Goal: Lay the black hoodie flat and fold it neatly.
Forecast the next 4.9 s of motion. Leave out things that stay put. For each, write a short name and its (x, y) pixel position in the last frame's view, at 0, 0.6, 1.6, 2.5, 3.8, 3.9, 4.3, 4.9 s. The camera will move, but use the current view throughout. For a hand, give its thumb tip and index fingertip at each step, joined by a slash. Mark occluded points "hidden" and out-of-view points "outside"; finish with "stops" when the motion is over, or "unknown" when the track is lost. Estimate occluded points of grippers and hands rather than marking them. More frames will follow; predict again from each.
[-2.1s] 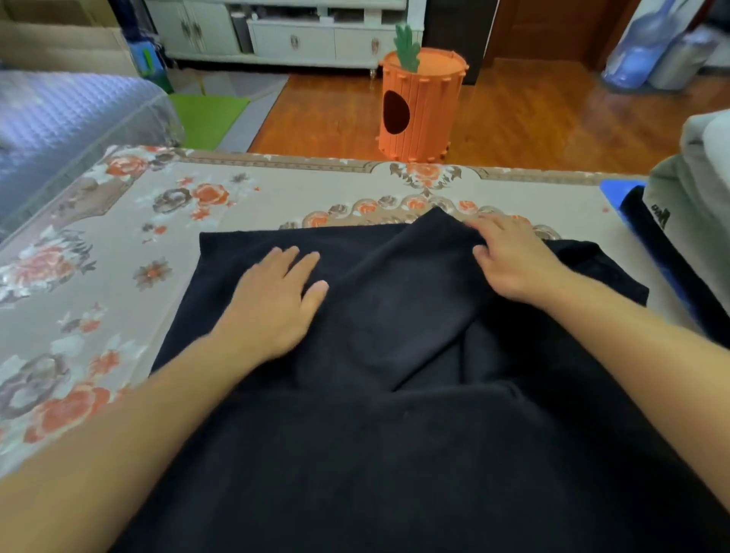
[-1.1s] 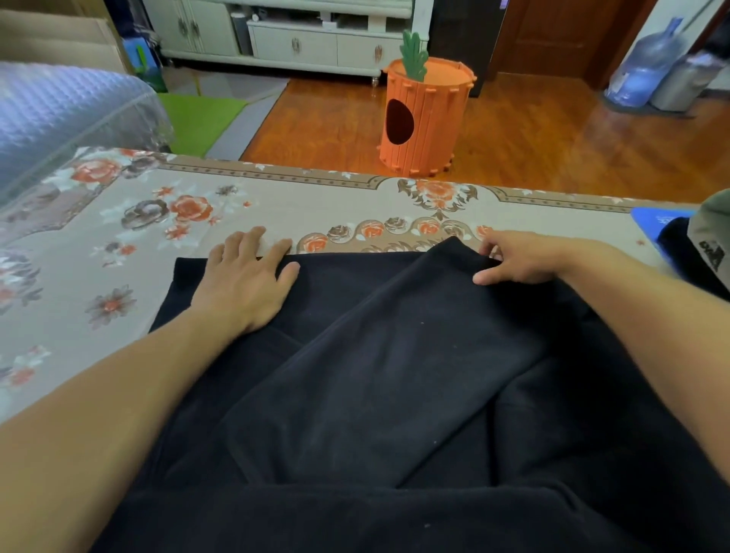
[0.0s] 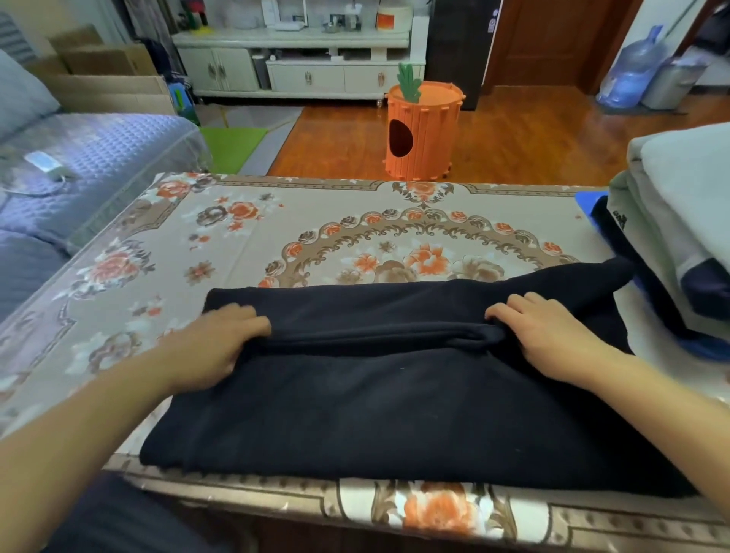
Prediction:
black hoodie: (405, 382) (418, 386) (413, 382) (420, 371) (383, 377) (384, 376) (377, 372) (375, 365)
left hand: (237, 345)/(265, 342) (393, 352)/(395, 314) (360, 348)/(344, 350) (230, 324)/(224, 337) (503, 352)/(486, 313) (526, 352)/(508, 304) (499, 353)/(490, 355) (510, 361)/(527, 335)
right hand: (520, 333)/(484, 313) (450, 324)/(438, 303) (467, 333)/(456, 329) (445, 328)/(458, 354) (603, 304)/(565, 259) (609, 284)/(579, 270) (636, 336)/(578, 319) (575, 309)/(576, 288)

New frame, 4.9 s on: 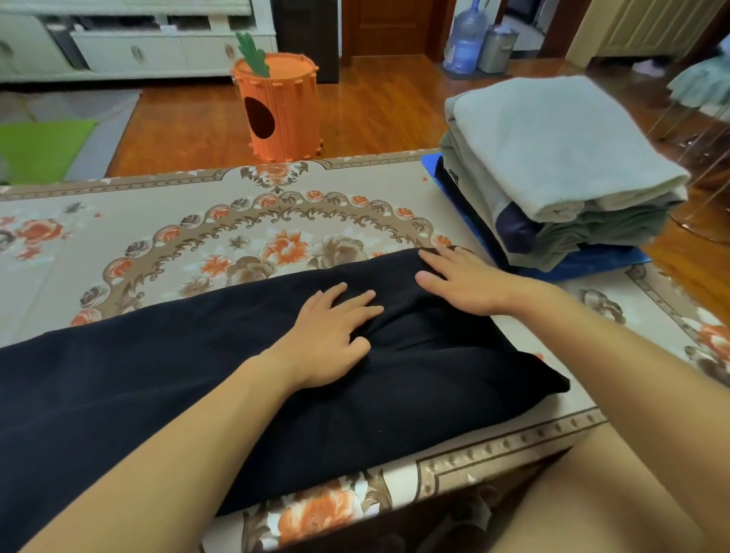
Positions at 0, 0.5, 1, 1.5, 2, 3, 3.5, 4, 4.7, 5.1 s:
black hoodie: (260, 371) (274, 372) (260, 378) (256, 383) (273, 384) (167, 419) (99, 431) (266, 385) (275, 381) (267, 384)
left hand: (366, 336)/(383, 304) (368, 336)/(352, 342) (361, 328)/(364, 311) (300, 377)/(305, 354) (271, 375)/(280, 327) outside outside (376, 351)/(352, 298) (296, 455)/(327, 399) (331, 474)/(350, 413)
right hand: (416, 271)/(420, 249) (487, 322)/(482, 325) (375, 321)/(378, 287) (353, 341)/(327, 316) (314, 347)/(311, 315) (193, 398)/(209, 366) (170, 398)/(176, 367) (405, 298)/(390, 290) (325, 264)/(332, 251) (354, 247)/(320, 264)

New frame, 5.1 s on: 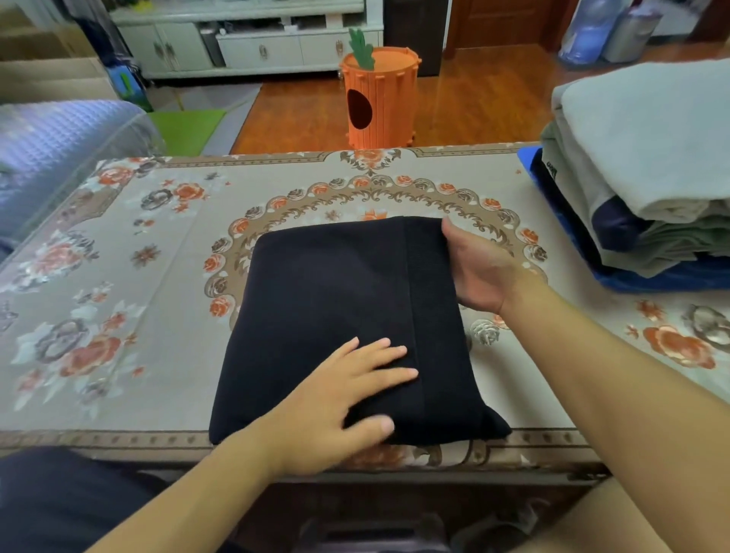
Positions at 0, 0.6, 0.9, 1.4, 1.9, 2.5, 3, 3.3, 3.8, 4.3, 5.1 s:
black hoodie: (348, 328) (356, 327) (360, 336) (353, 335) (382, 313) (379, 316) (386, 320) (389, 334) outside outside (676, 161)
left hand: (394, 408)/(417, 364) (368, 317)/(364, 272) (403, 340)/(397, 290) (425, 426)/(455, 368) (332, 284)/(351, 283) (304, 291)/(278, 279) (321, 306)/(329, 309) (307, 327)/(322, 305) outside (666, 102)/(649, 108) (668, 79)/(648, 63)
right hand: (438, 224)/(405, 237) (405, 250)/(406, 242) (393, 218)/(379, 196) (367, 265)/(392, 255) (457, 237)/(475, 195) (444, 300)/(472, 278) (461, 312)/(456, 316) (471, 329)/(456, 332) outside outside (694, 58)/(686, 64)

